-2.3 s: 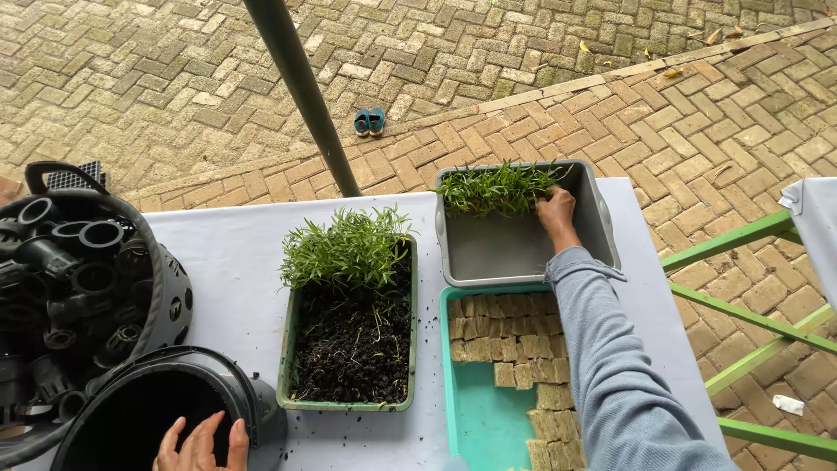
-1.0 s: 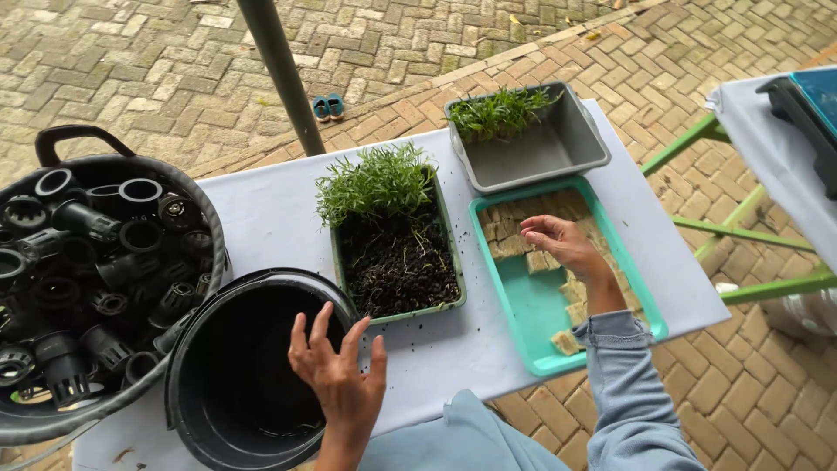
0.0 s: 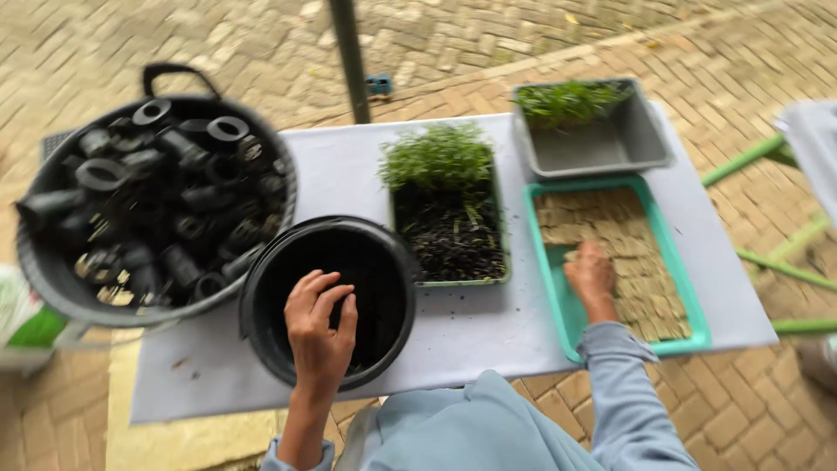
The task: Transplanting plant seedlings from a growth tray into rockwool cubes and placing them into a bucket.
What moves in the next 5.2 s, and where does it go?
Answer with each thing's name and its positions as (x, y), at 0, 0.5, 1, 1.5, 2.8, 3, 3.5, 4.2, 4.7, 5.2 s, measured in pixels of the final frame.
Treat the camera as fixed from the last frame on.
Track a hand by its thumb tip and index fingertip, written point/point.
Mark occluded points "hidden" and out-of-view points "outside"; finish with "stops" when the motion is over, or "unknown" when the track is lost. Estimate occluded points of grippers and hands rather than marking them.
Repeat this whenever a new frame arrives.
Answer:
tan rockwool cube: hidden (341, 289) (342, 292) (344, 294) (335, 313) (320, 291) (322, 283) (333, 287) (338, 286) (332, 299)
left hand: (350, 299)/(348, 290) (302, 300)/(302, 298) (289, 301)/(289, 302) (291, 301)/(289, 300) (304, 301)/(303, 300) (311, 295)/(306, 290) (326, 289)/(330, 290) (333, 296)/(334, 293) (335, 298)/(336, 296) (337, 306)/(334, 285)
right hand: (570, 265)/(581, 253) (346, 300)/(341, 290) (343, 299)/(351, 295) (334, 292)/(331, 295) (336, 312)/(325, 313) (333, 296)/(317, 290) (343, 297)/(328, 274) (350, 291)/(343, 287) (352, 287)/(351, 274) (342, 300)/(343, 285)

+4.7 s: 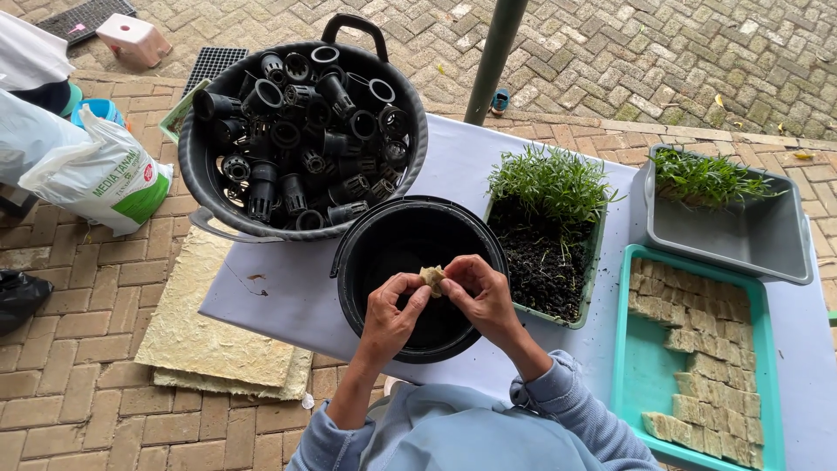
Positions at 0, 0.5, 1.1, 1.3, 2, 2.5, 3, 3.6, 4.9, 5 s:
tan rockwool cube: (433, 279) (425, 289) stops
right hand: (445, 284)/(447, 272) (435, 293)/(442, 279) (556, 247)/(556, 244) (532, 229)/(533, 226) (531, 208)/(533, 207) (540, 245)/(541, 242) (538, 239)/(539, 237) (496, 203)/(495, 196) (529, 212)/(525, 211) (532, 213)/(528, 212)

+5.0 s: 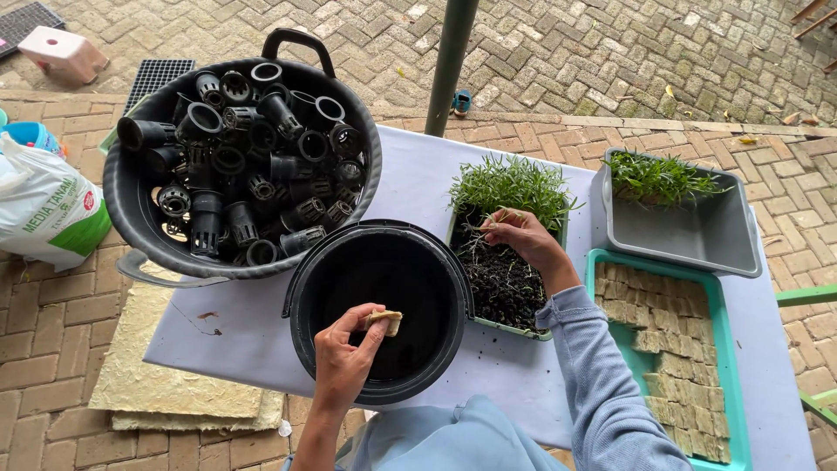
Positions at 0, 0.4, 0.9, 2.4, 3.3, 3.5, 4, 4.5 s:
tan rockwool cube: (387, 322) (387, 321) (388, 320) (347, 308) (369, 309) (382, 311) (526, 409) hidden
small bunch of green seedlings: (489, 228) (500, 229) (492, 231) hidden (405, 273) (416, 278) (502, 271) (541, 294)
left hand: (386, 322)/(385, 307) (387, 322)/(386, 308) (388, 320)/(387, 305) (343, 309)/(340, 298) (361, 306)/(366, 298) (382, 304)/(381, 304) (527, 419)/(539, 400) (535, 392)/(547, 372)
right hand: (495, 225)/(491, 224) (506, 225)/(503, 223) (493, 230)/(487, 225) (385, 297)/(380, 289) (406, 286)/(397, 273) (417, 293)/(409, 282) (496, 282)/(497, 271) (529, 310)/(530, 297)

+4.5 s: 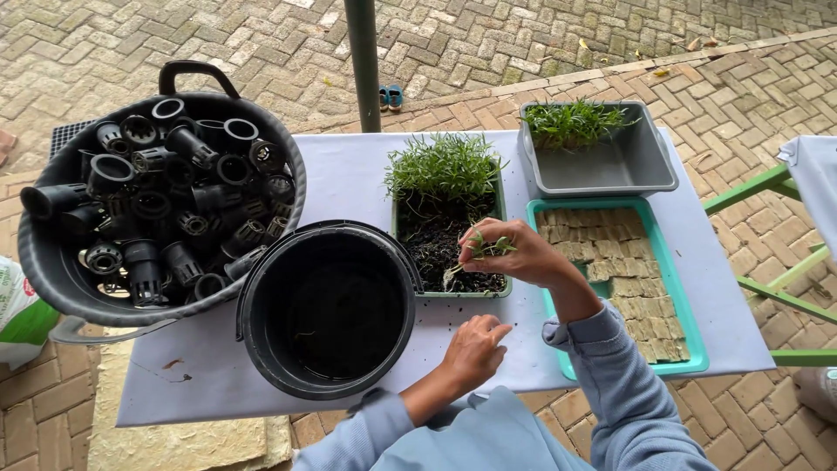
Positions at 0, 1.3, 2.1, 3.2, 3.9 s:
small bunch of green seedlings: (473, 254) (349, 199) (338, 199) (306, 208) (350, 236)
left hand: (503, 351)/(509, 329) (360, 210)/(356, 203) (348, 207)/(349, 207) (315, 210)/(315, 203) (357, 238)/(365, 235)
right hand: (465, 271)/(464, 259) (420, 206)/(415, 206) (416, 208)/(419, 207) (363, 284)/(368, 286) (353, 235)/(346, 226)

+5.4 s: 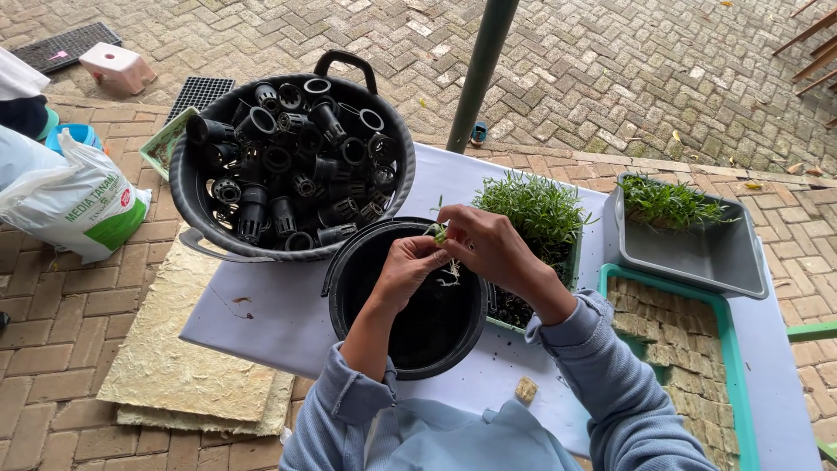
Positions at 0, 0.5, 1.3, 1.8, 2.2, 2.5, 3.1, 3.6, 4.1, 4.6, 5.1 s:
small bunch of green seedlings: (443, 245) (442, 238) (445, 239) (441, 242) (441, 239) (438, 235) (438, 237) (443, 240) (433, 232) (393, 215) (425, 223)
green seedling with roots: hidden hidden hidden hidden hidden hidden (512, 221) (527, 248) (485, 260) (475, 253) (465, 244)
left hand: (450, 250)/(454, 244) (448, 242)/(451, 241) (449, 245)/(449, 244) (444, 245)/(446, 241) (445, 243)/(446, 240) (444, 239)/(444, 239) (444, 239)/(445, 242) (449, 238)/(450, 242) (435, 228)/(434, 230) (399, 215)/(403, 213) (428, 225)/(427, 218)
right hand: (443, 243)/(442, 217) (461, 250)/(461, 243) (449, 261)/(450, 251) (500, 238)/(499, 230) (496, 226)/(498, 215) (492, 216)/(493, 213) (515, 215)/(513, 211) (524, 256)/(526, 253) (499, 258)/(494, 250) (408, 308)/(404, 306) (461, 246)/(458, 239)

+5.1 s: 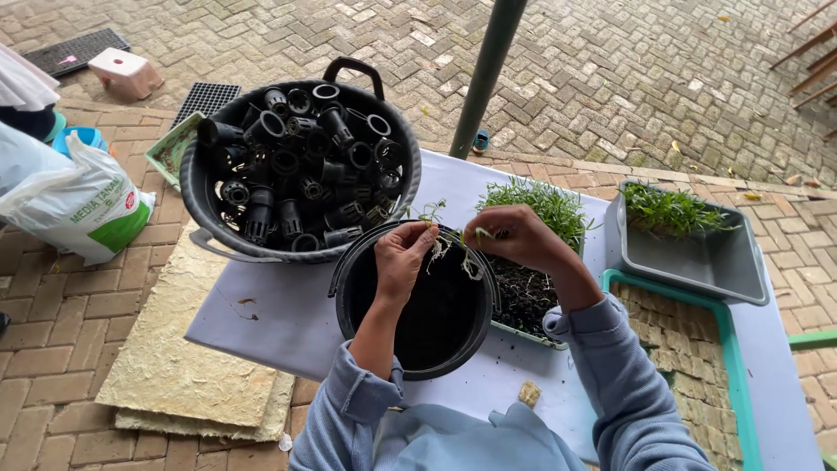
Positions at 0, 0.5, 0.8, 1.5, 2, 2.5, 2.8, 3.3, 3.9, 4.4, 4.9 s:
small bunch of green seedlings: (433, 228) (451, 240) (448, 239) (447, 241) (442, 238) (446, 238) (443, 240) (434, 239) (426, 235) (430, 236) (433, 239)
green seedling with roots: hidden hidden hidden hidden hidden hidden hidden hidden hidden (508, 235) (526, 260)
left hand: (436, 229)/(435, 223) (451, 240)/(454, 236) (451, 241)/(452, 238) (450, 240)/(452, 234) (448, 240)/(449, 233) (449, 239)/(451, 235) (445, 239)/(449, 236) (439, 240)/(440, 237) (432, 238)/(432, 237) (437, 239)/(437, 239) (439, 239)/(438, 236)
right hand: (468, 251)/(465, 244) (458, 237)/(456, 226) (457, 236)/(455, 225) (468, 240)/(466, 231) (455, 257)/(454, 249) (459, 263)/(461, 251) (536, 230)/(536, 224) (507, 251)/(506, 247) (497, 223)/(499, 221) (516, 230)/(514, 229) (529, 254)/(525, 252)

